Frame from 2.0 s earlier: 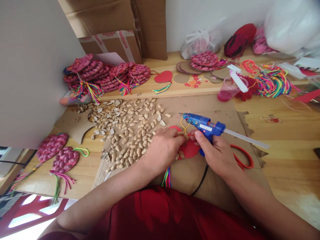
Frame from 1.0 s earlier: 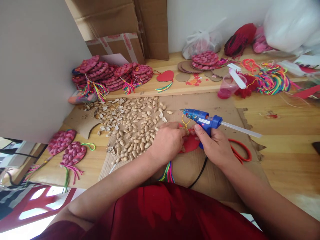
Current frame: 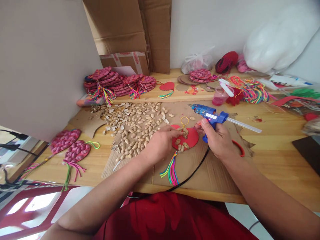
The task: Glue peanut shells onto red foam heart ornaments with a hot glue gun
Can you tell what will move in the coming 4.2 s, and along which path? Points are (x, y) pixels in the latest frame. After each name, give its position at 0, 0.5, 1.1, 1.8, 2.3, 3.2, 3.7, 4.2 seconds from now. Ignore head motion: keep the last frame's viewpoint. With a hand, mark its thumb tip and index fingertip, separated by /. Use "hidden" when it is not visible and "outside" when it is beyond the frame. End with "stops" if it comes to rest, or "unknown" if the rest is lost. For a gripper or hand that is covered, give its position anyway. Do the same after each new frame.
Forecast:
blue hot glue gun: (210, 116) (210, 118) (209, 118) (211, 119) (219, 116) (208, 118) (206, 118) (208, 124)
peanut shell: hidden hidden hidden (192, 134) (197, 130) (189, 133) (189, 136) (187, 133)
left hand: (172, 138)/(184, 134) (177, 144)/(185, 143) (190, 149)/(184, 144) (196, 140)/(195, 130) (177, 134)/(179, 132) (190, 136)/(190, 129) (187, 139)/(192, 132) (188, 135)/(187, 132)
right hand: (202, 120)/(198, 124) (202, 121)/(197, 127) (201, 122)/(197, 129) (194, 131)/(193, 126) (198, 129)/(200, 122) (190, 133)/(193, 126) (191, 135)/(192, 129) (190, 136)/(192, 137)

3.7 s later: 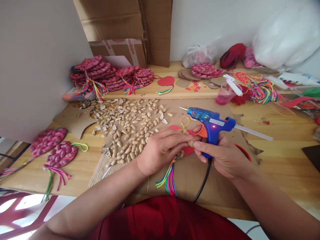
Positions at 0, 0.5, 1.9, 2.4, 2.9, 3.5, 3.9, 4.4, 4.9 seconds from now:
blue hot glue gun: (212, 122) (214, 130) (297, 109) (250, 131) (223, 144) stops
peanut shell: (191, 143) (189, 139) (177, 127) (172, 124) stops
left hand: (188, 146)/(195, 139) (190, 142)/(189, 137) (177, 128)/(176, 126) (171, 125)/(174, 124) stops
right hand: (193, 143)/(194, 134) (192, 142)/(194, 144) (279, 117)/(246, 124) unknown

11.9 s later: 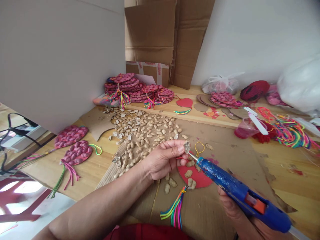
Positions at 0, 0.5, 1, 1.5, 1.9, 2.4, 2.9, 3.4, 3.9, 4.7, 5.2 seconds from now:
blue hot glue gun: (237, 191) (241, 180) (234, 163) (234, 161) (233, 161) (226, 163) stops
peanut shell: (187, 147) (185, 145) (184, 159) (194, 158) (195, 165) (191, 170) (189, 168) stops
left hand: (186, 148)/(186, 147) (184, 146)/(184, 149) (188, 163)/(184, 159) (196, 160)/(191, 157) (196, 167)/(193, 165) (192, 171)/(189, 171) (187, 167)/(185, 167) (189, 165)/(186, 166) (186, 165)/(188, 167) (185, 163)/(186, 166) (186, 163)/(191, 165)
right hand: (218, 191)/(224, 203) (224, 185)/(223, 183) (223, 166)/(216, 166) (224, 165)/(217, 163) (222, 163)/(215, 163) (216, 166)/(211, 167) (215, 167)/(210, 167) (215, 167)/(208, 159) (214, 169)/(209, 166) stops

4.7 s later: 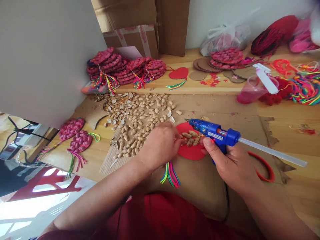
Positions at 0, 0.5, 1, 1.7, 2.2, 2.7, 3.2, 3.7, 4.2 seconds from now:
blue hot glue gun: (216, 135) (217, 134) (221, 132) (226, 131) (218, 133) stops
peanut shell: (183, 141) (184, 141) (186, 144) hidden hidden hidden hidden hidden (189, 149)
left hand: (178, 138)/(179, 141) (178, 138)/(184, 139) (175, 143)/(184, 144) (186, 144)/(193, 149) (187, 145)/(193, 149) (188, 146)/(192, 148) (188, 148)/(190, 150) (188, 149)/(192, 151) (186, 145)/(190, 145)
right hand: (204, 140)/(199, 138) (204, 138)/(201, 139) (209, 138)/(205, 133) (210, 136)/(205, 135) (205, 139)/(201, 137) stops

